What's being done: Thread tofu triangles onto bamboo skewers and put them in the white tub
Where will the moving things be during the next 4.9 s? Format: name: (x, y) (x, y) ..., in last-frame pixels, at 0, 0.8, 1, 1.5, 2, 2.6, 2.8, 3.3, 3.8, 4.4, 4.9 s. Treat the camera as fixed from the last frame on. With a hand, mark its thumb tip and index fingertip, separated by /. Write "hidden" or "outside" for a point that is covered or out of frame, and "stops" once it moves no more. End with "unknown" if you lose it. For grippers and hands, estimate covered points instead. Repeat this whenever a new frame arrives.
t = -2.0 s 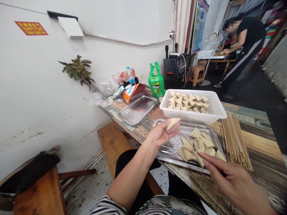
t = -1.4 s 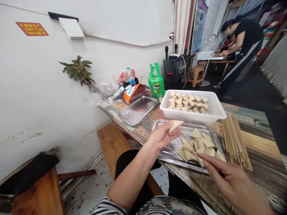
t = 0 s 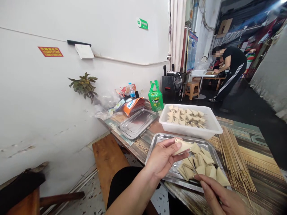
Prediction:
bamboo skewer: (188, 160) (204, 150) (213, 132) (212, 131) (195, 144) (192, 145) (192, 145) (193, 147) (192, 149) (184, 156) (184, 156)
tofu triangle: (183, 146) (206, 149) (222, 142) (220, 143) (200, 150) (198, 151) (198, 151) (199, 152) (198, 153) (190, 163) (191, 162)
tofu triangle: hidden hidden hidden hidden (173, 133) (166, 134) (167, 137) (172, 141) (173, 146) (162, 131) (164, 132)
left hand: (181, 143)/(182, 141) (195, 143)/(196, 139) (194, 149)/(194, 144) (194, 151)/(197, 152) (173, 134)/(173, 132) (165, 132)/(166, 130) (166, 129)/(170, 131) (176, 145)/(173, 134) (172, 142)/(173, 147) (160, 130)/(161, 130) (161, 130)/(162, 130)
right hand: (203, 187)/(196, 177) (220, 172)/(211, 165) (234, 165)/(224, 160) (233, 165)/(223, 160) (212, 172)/(205, 166) (209, 173)/(204, 166) (209, 173)/(204, 166) (209, 175)/(204, 166) (207, 175)/(202, 169) (206, 185)/(197, 175) (206, 185)/(197, 175)

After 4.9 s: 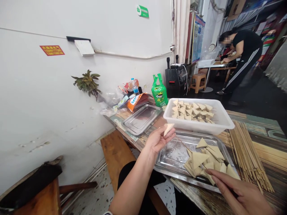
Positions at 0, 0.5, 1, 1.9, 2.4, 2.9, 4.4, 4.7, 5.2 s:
bamboo skewer: (191, 152) (191, 152) (191, 152) (192, 151) (191, 151) (193, 152) (224, 128) (223, 128) (211, 137)
tofu triangle: (198, 159) (198, 159) (199, 159) (198, 158) (197, 158) (198, 158) (230, 136) (228, 137) (215, 143)
tofu triangle: (169, 128) (168, 127) (171, 128) (172, 129) (172, 128) (179, 133) (222, 123) (219, 124) (206, 129)
left hand: (166, 126)/(167, 126) (166, 125)/(167, 125) (169, 125)/(170, 125) (170, 123)/(173, 124) (170, 123)/(172, 123) (178, 127)/(179, 128) (199, 151)/(205, 146) (194, 146)/(199, 140) (193, 136)/(193, 135)
right hand: (215, 183)/(205, 172) (217, 184)/(205, 171) (217, 184)/(206, 172) (216, 181)/(207, 170) (215, 183)/(206, 171) (215, 180)/(206, 169) (243, 157)/(233, 151) (242, 159)/(231, 152) (229, 166)/(222, 158)

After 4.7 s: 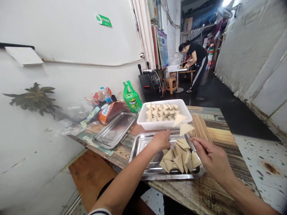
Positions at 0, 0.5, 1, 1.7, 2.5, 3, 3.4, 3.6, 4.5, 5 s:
bamboo skewer: (182, 122) (176, 132) (166, 144) (164, 146) (164, 146) (164, 147) (164, 147) (164, 147) (164, 145) (169, 139)
tofu triangle: (186, 129) (179, 136) (172, 148) (170, 151) (170, 151) (169, 153) (170, 152) (170, 152) (170, 150) (173, 142)
tofu triangle: (179, 119) (171, 126) (164, 140) (162, 143) (161, 144) (161, 144) (161, 143) (161, 143) (162, 141) (165, 135)
tofu triangle: hidden (164, 134) (146, 132) (145, 131) (144, 130) (146, 129) (149, 130) (149, 129) (154, 132) (158, 128)
left hand: (168, 143)/(171, 137) (164, 134)/(166, 134) (143, 128)/(145, 127) (142, 130)/(143, 128) (141, 129)/(142, 128) (143, 128)/(144, 127) (146, 129)/(146, 128) (146, 128)/(146, 128) (152, 130)/(153, 129) (148, 134)/(149, 131)
right hand: (195, 144)/(190, 140) (190, 152)/(185, 147) (185, 163)/(179, 156) (183, 166)/(178, 160) (184, 168)/(177, 161) (183, 168)/(176, 161) (182, 168)/(175, 161) (182, 168)/(175, 161) (181, 165)/(174, 159) (186, 156)/(181, 151)

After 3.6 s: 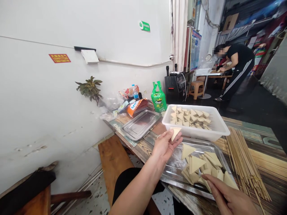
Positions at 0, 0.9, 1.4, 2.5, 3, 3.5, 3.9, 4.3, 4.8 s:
bamboo skewer: (190, 155) (191, 154) (196, 149) (188, 121) hidden hidden hidden hidden hidden
tofu triangle: (196, 163) (197, 161) (201, 154) (188, 124) hidden hidden hidden hidden hidden
tofu triangle: (187, 150) (188, 149) (192, 143) (181, 122) hidden hidden hidden hidden hidden
tofu triangle: (175, 133) (181, 136) (185, 134) (175, 121) hidden hidden hidden hidden hidden
bamboo skewer: hidden hidden hidden hidden hidden (247, 145) (258, 150) (257, 150) (269, 137)
left hand: (173, 131)/(173, 131) (179, 134)/(180, 134) (175, 138)/(175, 134) (172, 154)/(173, 149) (174, 157)/(173, 151) (173, 157)/(171, 150) (202, 159)/(198, 150) (217, 168)/(209, 154) (205, 156)/(204, 147)
right hand: (212, 187)/(202, 176) (211, 184)/(202, 174) (218, 175)/(211, 167) (199, 123)/(198, 120) (245, 152)/(247, 150) (248, 152)/(250, 151) (255, 152)/(256, 151) (256, 152)/(257, 152) (269, 150)/(266, 149)

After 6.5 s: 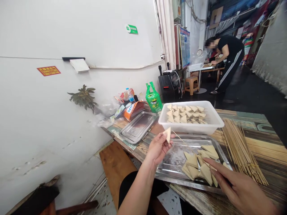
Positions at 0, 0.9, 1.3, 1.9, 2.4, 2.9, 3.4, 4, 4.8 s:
bamboo skewer: (190, 146) (189, 152) (189, 151) (191, 152) (189, 154) (190, 155) (191, 156) (196, 150) (228, 129)
tofu triangle: (168, 134) (168, 132) (169, 132) (171, 133) (172, 133) (175, 135) (178, 136) (198, 151) (237, 141)
left hand: (167, 133)/(169, 133) (166, 131)/(168, 131) (166, 131)/(169, 130) (170, 131)/(172, 130) (169, 128)/(170, 128) (172, 130)/(174, 130) (175, 132)/(177, 132) (196, 146)/(198, 147) (217, 156)/(217, 153)
right hand: (215, 175)/(204, 160) (215, 182)/(202, 165) (216, 182)/(202, 165) (215, 182)/(202, 165) (212, 181)/(200, 168) (213, 183)/(202, 169) (212, 182)/(201, 171) (212, 172)/(205, 167) (243, 154)/(236, 154)

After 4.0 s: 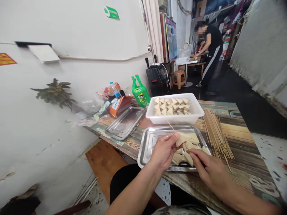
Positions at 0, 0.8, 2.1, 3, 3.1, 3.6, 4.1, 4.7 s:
bamboo skewer: (180, 138) (207, 117) (174, 141) (174, 143) stops
tofu triangle: (182, 139) (213, 127) (185, 149) (184, 152) stops
left hand: (180, 135)/(181, 136) (198, 142)/(199, 139) (156, 125)/(150, 117) (153, 126)/(153, 125) (153, 125)/(154, 125) (153, 126)/(154, 124) (152, 126)/(154, 125) (155, 127)/(157, 124)
right hand: (193, 155)/(187, 152) (217, 137)/(212, 137) (191, 157)/(188, 159) (191, 160)/(187, 159) stops

